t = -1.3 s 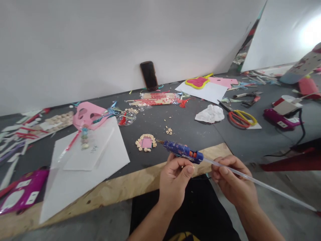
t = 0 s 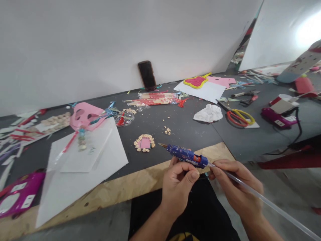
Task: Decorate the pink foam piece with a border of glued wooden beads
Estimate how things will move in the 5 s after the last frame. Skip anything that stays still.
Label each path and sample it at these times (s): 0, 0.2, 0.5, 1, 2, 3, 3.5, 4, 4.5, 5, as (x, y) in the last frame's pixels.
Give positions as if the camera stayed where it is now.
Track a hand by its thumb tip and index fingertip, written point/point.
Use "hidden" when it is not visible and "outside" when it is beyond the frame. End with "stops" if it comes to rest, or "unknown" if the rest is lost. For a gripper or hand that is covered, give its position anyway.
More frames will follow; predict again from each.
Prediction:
blue hot glue gun: (190, 157) (190, 157) (191, 158) (187, 156) (213, 146) (206, 160) (204, 161) (202, 132) (201, 113) (201, 113)
long translucent glue stick: (264, 199) (264, 196) (266, 194) (263, 188) (273, 187) (255, 167) (254, 168) (248, 137) (243, 114) (243, 114)
left hand: (198, 169)/(197, 173) (198, 169)/(197, 174) (200, 171)/(198, 176) (194, 168)/(194, 173) (200, 164)/(201, 168) (168, 149)/(167, 155) (167, 149)/(169, 156) (157, 151)/(159, 154) stops
right hand: (214, 168)/(215, 166) (214, 167)/(215, 167) (214, 168)/(215, 169) (212, 172)/(214, 161) (217, 155)/(211, 149) (214, 162)/(207, 161) (210, 163)/(204, 161) unknown

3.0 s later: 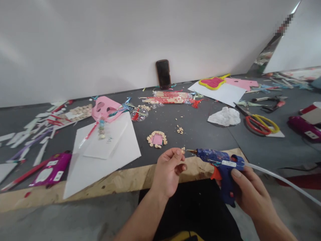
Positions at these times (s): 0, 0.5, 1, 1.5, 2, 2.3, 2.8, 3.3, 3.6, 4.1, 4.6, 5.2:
blue hot glue gun: (222, 164) (219, 165) (219, 136) (219, 116) stops
long translucent glue stick: (283, 179) (281, 180) (275, 147) (271, 121) stops
small wooden bead cluster: (183, 152) (184, 151) hidden hidden hidden (174, 151) (184, 158) (183, 159) (185, 164) (186, 162) (188, 163) (189, 167)
small wooden bead piece: (183, 149) (183, 149) (183, 149) (183, 149) (182, 148) (187, 144) (194, 157) (188, 162) hidden hidden hidden hidden
left hand: (183, 148)/(181, 154) (182, 148)/(183, 155) (171, 149)/(172, 152) (170, 150)/(171, 152) (169, 150)/(172, 153) (171, 150)/(174, 155) (182, 156)/(185, 162) (180, 158)/(182, 162) (182, 158)/(184, 163) (183, 160)/(184, 163) (184, 161)/(186, 164) (189, 164)/(188, 164)

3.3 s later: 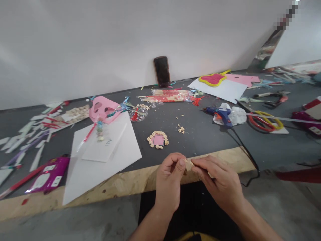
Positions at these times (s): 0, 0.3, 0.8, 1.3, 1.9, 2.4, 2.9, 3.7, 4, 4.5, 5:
small wooden bead cluster: (186, 161) (189, 165) (190, 164) (192, 164) (193, 168) (194, 170) (194, 171) (184, 166) (179, 164) (178, 162) (179, 159)
left hand: (184, 159)/(186, 163) (185, 159)/(187, 164) (186, 161)/(188, 165) (188, 162)/(190, 165) (193, 165)/(192, 165) (194, 166)/(195, 173) (194, 168)/(194, 173) (182, 162)/(184, 166) (178, 161)/(180, 165) (177, 159)/(179, 162) (177, 158)/(178, 160)
right hand: (196, 165)/(190, 163) (193, 167)/(187, 163) (195, 168)/(191, 165) (197, 166)/(191, 164) (198, 169)/(192, 166) (198, 172)/(193, 168) (198, 173)/(192, 171) (194, 120)/(189, 119) (183, 113)/(182, 115) (202, 150)/(199, 153) (198, 151)/(195, 155)

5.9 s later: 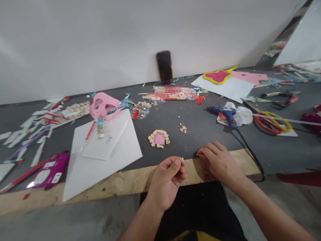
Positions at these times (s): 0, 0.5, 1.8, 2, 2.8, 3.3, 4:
small wooden bead cluster: (182, 160) (183, 160) (194, 159) stops
tiny wooden bead: hidden (205, 150) (197, 162) hidden hidden hidden hidden
left hand: (182, 160)/(181, 162) (183, 159)/(183, 162) (192, 159)/(193, 163) stops
right hand: (202, 153)/(199, 155) (209, 150)/(207, 151) (199, 163)/(197, 164) (199, 162)/(198, 164) (198, 164)/(197, 166) stops

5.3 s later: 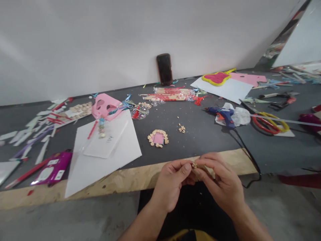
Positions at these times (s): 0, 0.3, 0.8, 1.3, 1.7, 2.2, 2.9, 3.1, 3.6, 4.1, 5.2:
small wooden bead cluster: (194, 165) (192, 167) (192, 169) (191, 170) (190, 170) (186, 170) (166, 163) (165, 163) (167, 164) (167, 164) (186, 166)
tiny wooden bead: (178, 117) (178, 117) (178, 117) (178, 117) (178, 117) (178, 117) (178, 117) (177, 117) hidden hidden (193, 165)
left hand: (192, 164)/(196, 166) (193, 165)/(195, 170) (191, 166)/(195, 173) (194, 171)/(195, 172) (191, 168)/(192, 173) (186, 167)/(188, 171) (164, 160)/(168, 165) (163, 161)/(167, 165) (165, 161)/(168, 165) (166, 162)/(169, 166) (186, 163)/(187, 168)
right hand: (199, 167)/(195, 164) (195, 169)/(194, 165) (195, 171)/(191, 168) (196, 171)/(189, 169) (195, 171)/(189, 170) (200, 169)/(196, 157) (184, 119)/(182, 120) (179, 116)/(180, 117) (201, 148)/(201, 151) (198, 154)/(199, 157) (198, 166)/(196, 170)

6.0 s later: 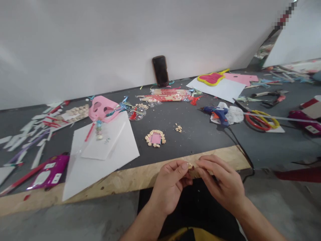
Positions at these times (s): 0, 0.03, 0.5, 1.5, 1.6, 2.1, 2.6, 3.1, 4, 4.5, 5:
small wooden bead cluster: (190, 166) (190, 165) (196, 167) (196, 173) (196, 174) (198, 172) (197, 172) stops
left hand: (189, 163)/(190, 168) (189, 163)/(190, 168) (194, 165)/(197, 169) (198, 171)/(195, 171) (198, 171)/(195, 173) (198, 171)/(197, 171) (199, 172)/(197, 172) (197, 171)/(196, 173) (197, 172)/(193, 176) stops
right hand: (201, 168)/(195, 164) (201, 167)/(196, 163) (199, 169)/(195, 165) (200, 174)/(195, 170) (200, 174)/(194, 171) (200, 173)/(198, 171) (200, 173)/(196, 170) stops

